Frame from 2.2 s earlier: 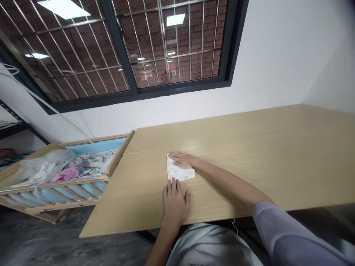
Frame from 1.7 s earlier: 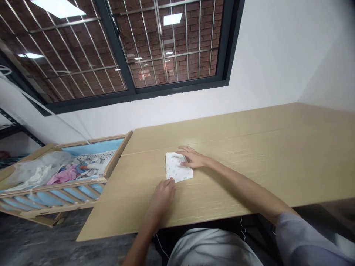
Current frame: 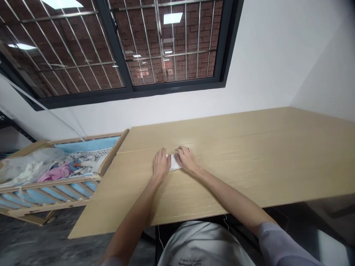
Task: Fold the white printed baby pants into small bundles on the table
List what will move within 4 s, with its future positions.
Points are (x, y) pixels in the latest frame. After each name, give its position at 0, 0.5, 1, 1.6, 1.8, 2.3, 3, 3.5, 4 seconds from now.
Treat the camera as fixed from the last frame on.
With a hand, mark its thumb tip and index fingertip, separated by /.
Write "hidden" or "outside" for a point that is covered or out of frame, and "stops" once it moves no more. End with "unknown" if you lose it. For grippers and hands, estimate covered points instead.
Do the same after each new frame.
white printed baby pants: (174, 163) (175, 160) (173, 161) (174, 163) (174, 163) (175, 159) (179, 170) (179, 168) (176, 166)
left hand: (169, 155)/(166, 149) (180, 163)/(176, 154) (176, 164)/(169, 156) (177, 173)/(168, 154) (173, 173)/(172, 162) (167, 159)/(169, 156) (173, 172)/(172, 165) (179, 175)/(176, 170) (191, 189)/(185, 178)
right hand: (178, 155)/(176, 151) (174, 169)/(170, 157) (175, 165)/(175, 156) (178, 169)/(177, 155) (179, 175)/(176, 156) (182, 164)/(177, 159) (180, 159)/(182, 154) (179, 155)/(176, 148) (180, 179)/(170, 173)

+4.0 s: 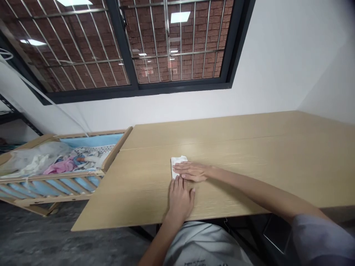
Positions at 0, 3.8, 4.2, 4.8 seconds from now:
white printed baby pants: (179, 166) (165, 194) (188, 172) (182, 163)
left hand: (193, 190)/(187, 178) (104, 176)/(101, 169) (163, 143)/(164, 144) (170, 145)/(167, 142)
right hand: (182, 179)/(172, 172) (200, 168)/(188, 159) (205, 140)/(202, 140) (192, 143)/(191, 142)

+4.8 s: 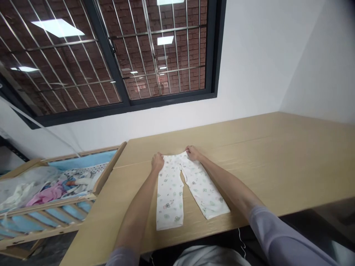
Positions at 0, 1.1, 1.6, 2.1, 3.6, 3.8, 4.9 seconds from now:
white printed baby pants: (180, 174) (178, 180) (174, 184) (173, 193) (172, 193) (171, 193) (177, 202)
left hand: (166, 156)/(163, 154) (230, 210)/(224, 206) (189, 201)/(191, 212) (159, 223)/(160, 236) (184, 245)/(176, 223) (184, 245)/(177, 223) (168, 251)/(179, 247)
right hand: (188, 152)/(187, 151) (188, 153)/(190, 154) (179, 151)/(179, 150) (162, 161)/(163, 160) (165, 169)/(163, 161) (165, 166)/(162, 159) (200, 245)/(197, 246)

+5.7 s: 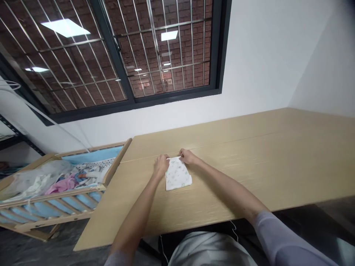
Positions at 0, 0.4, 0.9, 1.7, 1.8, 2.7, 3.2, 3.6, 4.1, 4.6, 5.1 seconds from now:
white printed baby pants: (178, 174) (176, 173) (178, 176) (178, 173) (177, 173) (181, 181) (180, 174) (181, 174) (179, 173) (179, 173) (180, 177)
left hand: (168, 159)/(170, 159) (185, 187)/(179, 178) (187, 201)/(179, 189) (172, 195)/(176, 190) (171, 195)/(176, 190) (172, 196)/(175, 197) (169, 167)/(169, 169) (169, 169)/(169, 169) (183, 173)/(178, 162) (182, 174)/(175, 165) (186, 184)/(182, 168)
right hand: (181, 158)/(179, 156) (170, 169)/(166, 160) (168, 173)/(163, 166) (187, 174)/(181, 169) (188, 176)/(186, 177) (199, 191)/(196, 192) (187, 162)/(186, 164) (187, 164)/(186, 164) (178, 179)/(176, 165) (181, 177)/(178, 166) (185, 172)/(182, 160)

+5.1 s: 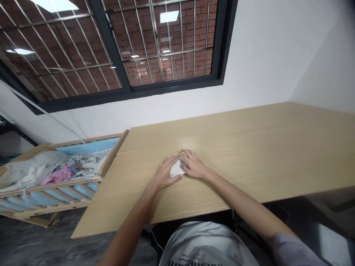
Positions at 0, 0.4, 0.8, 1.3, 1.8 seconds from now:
white printed baby pants: (177, 169) (176, 164) (177, 162) (180, 176) (177, 171)
left hand: (182, 176)/(178, 161) (170, 172)/(174, 166) (170, 165)/(167, 162) (175, 180)/(171, 181) (191, 199)/(184, 185)
right hand: (182, 165)/(179, 153) (184, 172)/(178, 161) (182, 155)/(180, 146) (173, 168)/(172, 163) (177, 185)/(166, 176)

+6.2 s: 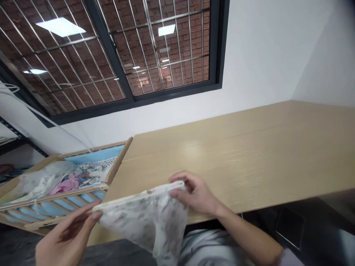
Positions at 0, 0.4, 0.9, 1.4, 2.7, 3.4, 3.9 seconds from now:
white printed baby pants: (153, 218) (188, 180) (185, 173) (185, 176) (177, 186) (175, 195) (173, 186)
left hand: (104, 201)/(99, 198) (156, 154)/(154, 154) (167, 152)/(167, 153) (173, 154)/(171, 152) (196, 209)/(190, 218) (166, 225)/(163, 241) (179, 237)/(179, 222)
right hand: (171, 197)/(169, 184) (201, 145)/(199, 144) (194, 149)/(194, 148) (193, 149)/(194, 148) (179, 149)/(182, 146) (162, 159)/(164, 156) (166, 216)/(154, 202)

